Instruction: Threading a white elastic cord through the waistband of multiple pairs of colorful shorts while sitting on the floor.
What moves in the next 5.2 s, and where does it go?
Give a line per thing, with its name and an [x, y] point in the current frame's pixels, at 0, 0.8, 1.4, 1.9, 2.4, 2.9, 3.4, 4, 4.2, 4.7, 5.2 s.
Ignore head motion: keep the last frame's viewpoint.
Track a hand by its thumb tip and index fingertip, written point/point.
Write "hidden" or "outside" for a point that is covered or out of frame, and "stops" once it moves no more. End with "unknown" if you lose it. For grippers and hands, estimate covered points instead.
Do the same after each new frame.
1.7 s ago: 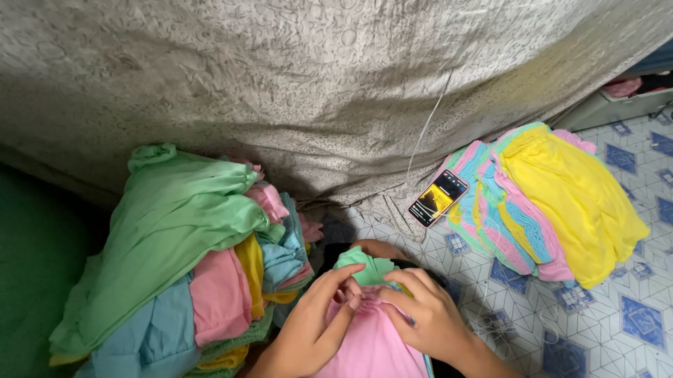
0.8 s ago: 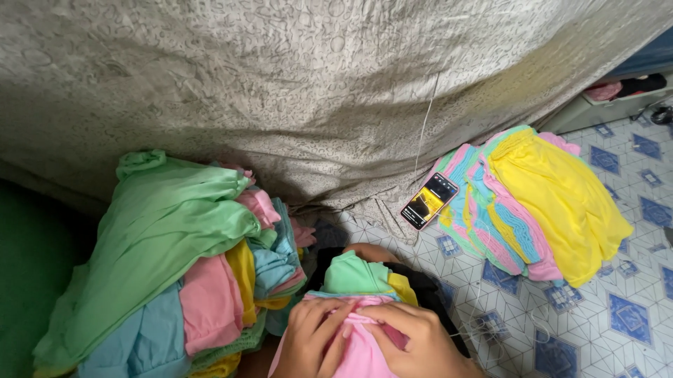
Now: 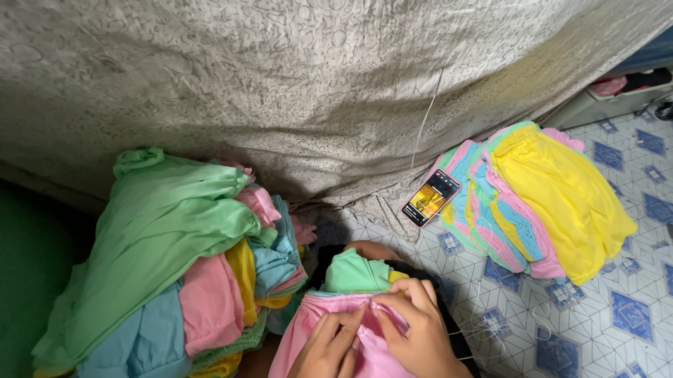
stack of pink, blue, yellow and green shorts: [355, 315] [357, 307] [356, 308] [361, 307] stops
left hand: [352, 336]/[365, 304] [360, 335]/[372, 306] [354, 342]/[370, 313] [359, 337]/[376, 307] [355, 332]/[376, 307] [364, 331]/[382, 307] [346, 341]/[373, 312] [358, 342]/[380, 310] [361, 341]/[381, 308] [362, 338]/[383, 310] [371, 333]/[385, 310]
right hand: [377, 308]/[374, 301] [360, 335]/[367, 327] [375, 328]/[375, 322] [393, 307]/[391, 302] [376, 329]/[370, 322] [366, 339]/[367, 331] [389, 310]/[388, 293] [395, 322]/[394, 317] [395, 319]/[400, 322] [384, 331]/[378, 329] [367, 343]/[373, 335]

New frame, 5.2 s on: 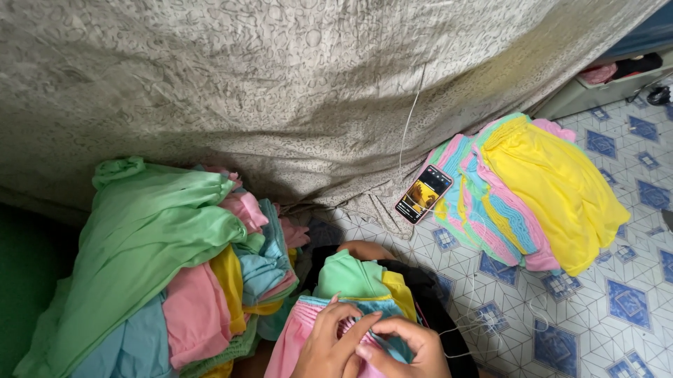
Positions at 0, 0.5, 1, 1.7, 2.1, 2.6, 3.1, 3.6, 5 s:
stack of pink, blue, yellow and green shorts: [355, 309] [355, 309] [357, 311] [357, 317] [359, 322] [358, 326] stops
left hand: [362, 338]/[376, 313] [354, 340]/[374, 310] [337, 351]/[366, 313] [347, 346]/[371, 307] [349, 348]/[372, 308] [351, 349]/[374, 309] [344, 347]/[372, 311] [340, 358]/[370, 318] [346, 346]/[370, 307]
right hand: [359, 348]/[366, 339] [356, 346]/[362, 333] [379, 306]/[381, 302] [382, 310]/[383, 301] [386, 317]/[384, 308] [372, 332]/[380, 304] [382, 329]/[377, 308] [385, 321]/[373, 305] [370, 325]/[375, 297]

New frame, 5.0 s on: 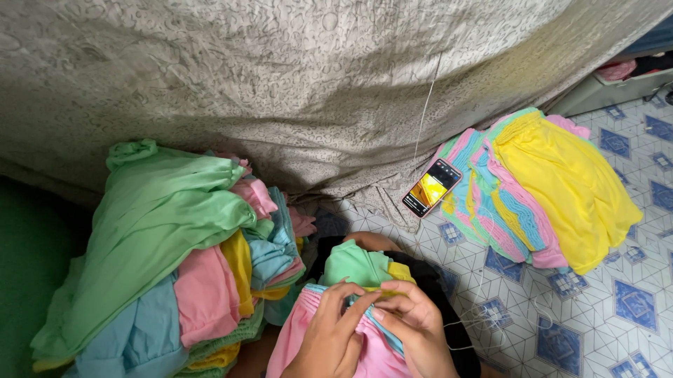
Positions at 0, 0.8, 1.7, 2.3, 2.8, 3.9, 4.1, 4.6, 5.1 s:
left hand: [352, 332]/[377, 294] [340, 338]/[372, 297] [344, 334]/[373, 294] [340, 332]/[369, 295] [336, 340]/[370, 305] [347, 344]/[374, 302] [346, 341]/[373, 300] [341, 327]/[367, 293] [337, 338]/[372, 296]
right hand: [376, 313]/[381, 286] [382, 294]/[379, 294] [373, 318]/[381, 287] [371, 314]/[375, 292] [382, 295]/[366, 292] [375, 311]/[378, 281] [372, 310]/[379, 280] [384, 297]/[376, 278] [390, 300]/[373, 285]

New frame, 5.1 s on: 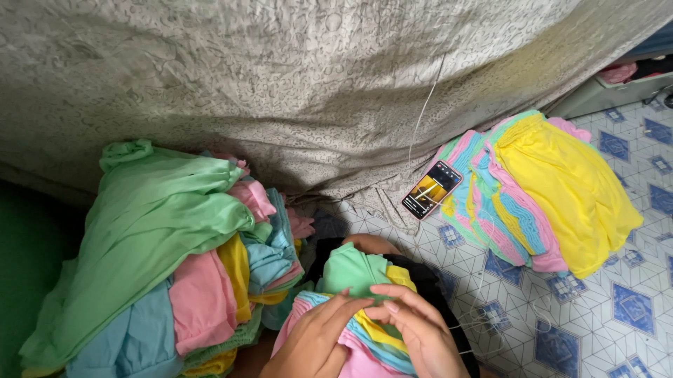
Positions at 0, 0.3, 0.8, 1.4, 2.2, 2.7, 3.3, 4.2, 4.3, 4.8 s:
left hand: [337, 345]/[372, 302] [334, 346]/[370, 306] [334, 351]/[370, 309] [337, 350]/[368, 304] [334, 337]/[359, 300] [341, 343]/[369, 303] [330, 357]/[366, 316] [329, 365]/[360, 312] [332, 358]/[361, 309] [338, 353]/[364, 307]
right hand: [391, 306]/[373, 290] [377, 299]/[368, 292] [381, 321]/[381, 313] [371, 313]/[378, 291] [366, 315]/[362, 280] [366, 324]/[371, 284] [380, 294]/[376, 301] [368, 311]/[357, 302] [367, 315]/[356, 292] [372, 315]/[367, 295]

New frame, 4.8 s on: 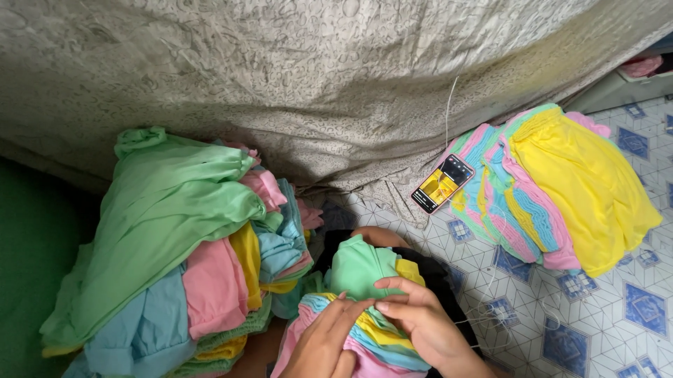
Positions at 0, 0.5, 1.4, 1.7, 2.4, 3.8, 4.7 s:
stack of pink, blue, yellow and green shorts: [365, 319] [364, 318] [362, 319] [362, 318] [364, 316] [370, 304] [371, 313]
white cord with needle: [447, 129] [447, 129] [447, 129] [447, 129] [447, 129] [459, 284] [440, 309]
left hand: [345, 345]/[371, 300] [347, 339]/[373, 294] [340, 341]/[368, 299] [339, 338]/[366, 298] [334, 334]/[370, 294] [353, 315]/[370, 269] [360, 307]/[363, 256]
right hand: [379, 308]/[374, 288] [373, 312]/[362, 298] [377, 319]/[374, 288] [373, 313]/[375, 289] [393, 299]/[377, 287] [444, 220]/[430, 230] [380, 357]/[375, 375]

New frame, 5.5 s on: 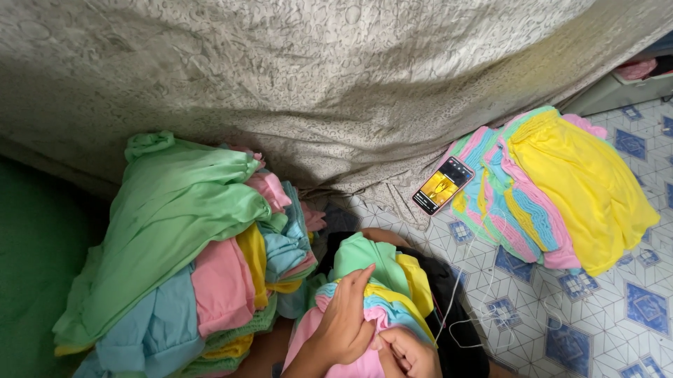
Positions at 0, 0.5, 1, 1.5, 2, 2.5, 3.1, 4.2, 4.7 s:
white cord with needle: [451, 299] [443, 298] [448, 296] [448, 289] [442, 281] [444, 275] stops
left hand: [369, 315]/[371, 268] [366, 316]/[370, 268] [372, 316]/[375, 266] [369, 315]/[374, 266] [361, 320]/[371, 276] [363, 316]/[382, 281] [361, 311]/[369, 282] [358, 311]/[367, 294] [356, 319]/[370, 292]
right hand: [379, 344]/[376, 358] [373, 341]/[371, 348] [384, 340]/[378, 335] [385, 325]/[378, 320] [373, 318]/[376, 282] [375, 315]/[375, 299] [371, 311]/[374, 297] [372, 315]/[370, 304] [368, 291]/[370, 291]

